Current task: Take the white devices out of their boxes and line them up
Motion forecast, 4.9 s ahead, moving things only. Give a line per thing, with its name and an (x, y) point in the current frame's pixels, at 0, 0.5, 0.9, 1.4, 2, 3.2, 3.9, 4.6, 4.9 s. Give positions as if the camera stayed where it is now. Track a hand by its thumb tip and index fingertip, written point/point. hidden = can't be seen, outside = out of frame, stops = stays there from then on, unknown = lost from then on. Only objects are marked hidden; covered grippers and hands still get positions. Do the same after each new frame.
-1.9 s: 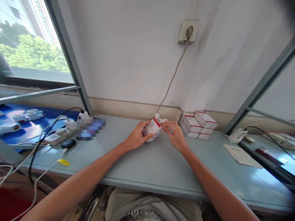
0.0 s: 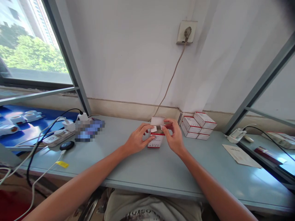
left hand: (154, 137)/(154, 128) (154, 137)/(154, 128) (153, 136)/(153, 127) (154, 136)/(150, 121) (154, 136)/(151, 120) (151, 135)/(153, 128) (152, 134)/(155, 128) stops
right hand: (163, 127)/(164, 122) (166, 126)/(166, 122) (163, 127)/(166, 121) (162, 128)/(164, 122) (164, 127)/(162, 124) (162, 130)/(161, 129) (162, 131)/(160, 129) stops

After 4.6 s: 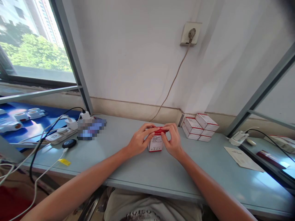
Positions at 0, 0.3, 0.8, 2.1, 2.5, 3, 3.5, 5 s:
small white and red cardboard box: (156, 140) (156, 139) (156, 139) (155, 139) (155, 139) (154, 138) (155, 138) (157, 128)
left hand: (153, 134)/(160, 129) (152, 133)/(159, 127) (152, 132)/(159, 128) (153, 132)/(157, 130) (153, 132)/(157, 131) (154, 134)/(154, 125) (156, 137)/(157, 128) (148, 123)/(149, 124)
right hand: (163, 132)/(161, 130) (162, 132)/(160, 129) (163, 131)/(160, 131) (160, 132)/(159, 130) (161, 131)/(159, 133) (161, 133)/(159, 136) (161, 133)/(159, 135) (159, 137)/(157, 127)

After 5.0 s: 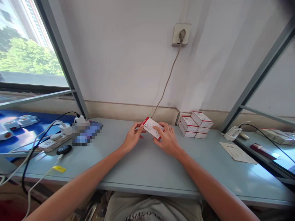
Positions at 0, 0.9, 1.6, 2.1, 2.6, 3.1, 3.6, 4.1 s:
small white and red cardboard box: (153, 128) (188, 117) (189, 116) (189, 116) (192, 117) stops
left hand: (144, 124)/(145, 125) (145, 128)/(146, 126) (146, 130)/(147, 127) (146, 130)/(147, 128) (145, 131)/(136, 134) (137, 131)/(130, 131) (136, 134)/(137, 132) (135, 135)/(136, 136)
right hand: (155, 137)/(153, 128) (186, 120)/(189, 118) (187, 122)/(195, 114) (187, 122)/(194, 115) (168, 126)/(168, 122) (171, 130)/(168, 133) (173, 133)/(172, 136) (174, 130)/(169, 127)

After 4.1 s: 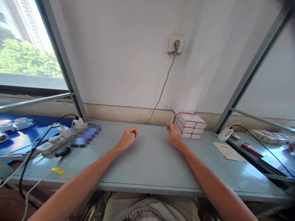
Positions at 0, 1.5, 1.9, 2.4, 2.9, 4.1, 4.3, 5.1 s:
left hand: (134, 136)/(134, 137) (127, 129)/(122, 128) (129, 127)/(123, 127) stops
right hand: (171, 131)/(166, 128) (168, 129)/(170, 133) (168, 130)/(169, 134) (168, 130)/(169, 134) (169, 129)/(170, 133) (169, 129)/(170, 133) (168, 129)/(169, 134) (166, 129)/(167, 133)

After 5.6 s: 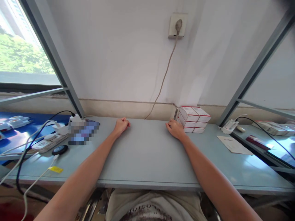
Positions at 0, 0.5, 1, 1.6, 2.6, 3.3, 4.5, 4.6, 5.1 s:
left hand: (128, 124)/(125, 123) (129, 123)/(124, 124) (129, 123)/(125, 124) (136, 128)/(138, 125) stops
right hand: (167, 124)/(168, 129) (167, 124)/(168, 129) (167, 124)/(167, 129) (164, 128)/(166, 122) (164, 129)/(165, 125) stops

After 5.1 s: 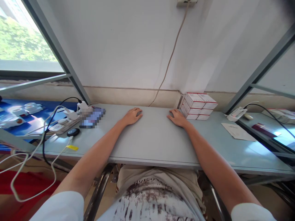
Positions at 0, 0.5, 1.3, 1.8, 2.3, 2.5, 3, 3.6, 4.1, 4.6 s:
small white and red cardboard box: (195, 100) (195, 100) (195, 100) (195, 100) (195, 100) (194, 100) (194, 99) (147, 105) (156, 114) (156, 111)
left hand: (142, 115)/(142, 111) (142, 115)/(142, 111) (142, 114)/(142, 111) (142, 115)/(142, 111) (142, 115)/(142, 111) (142, 115)/(142, 111) (142, 114)/(142, 111) (145, 101)/(150, 103) (155, 113)/(154, 106) (157, 118)/(154, 105)
right hand: (168, 116)/(169, 112) (168, 116)/(169, 112) (168, 116)/(169, 112) (170, 111)/(169, 110) (184, 104)/(194, 95) (186, 103)/(197, 94) (188, 103)/(192, 95) (153, 113)/(151, 104) (161, 106)/(161, 109) (163, 105)/(161, 109)

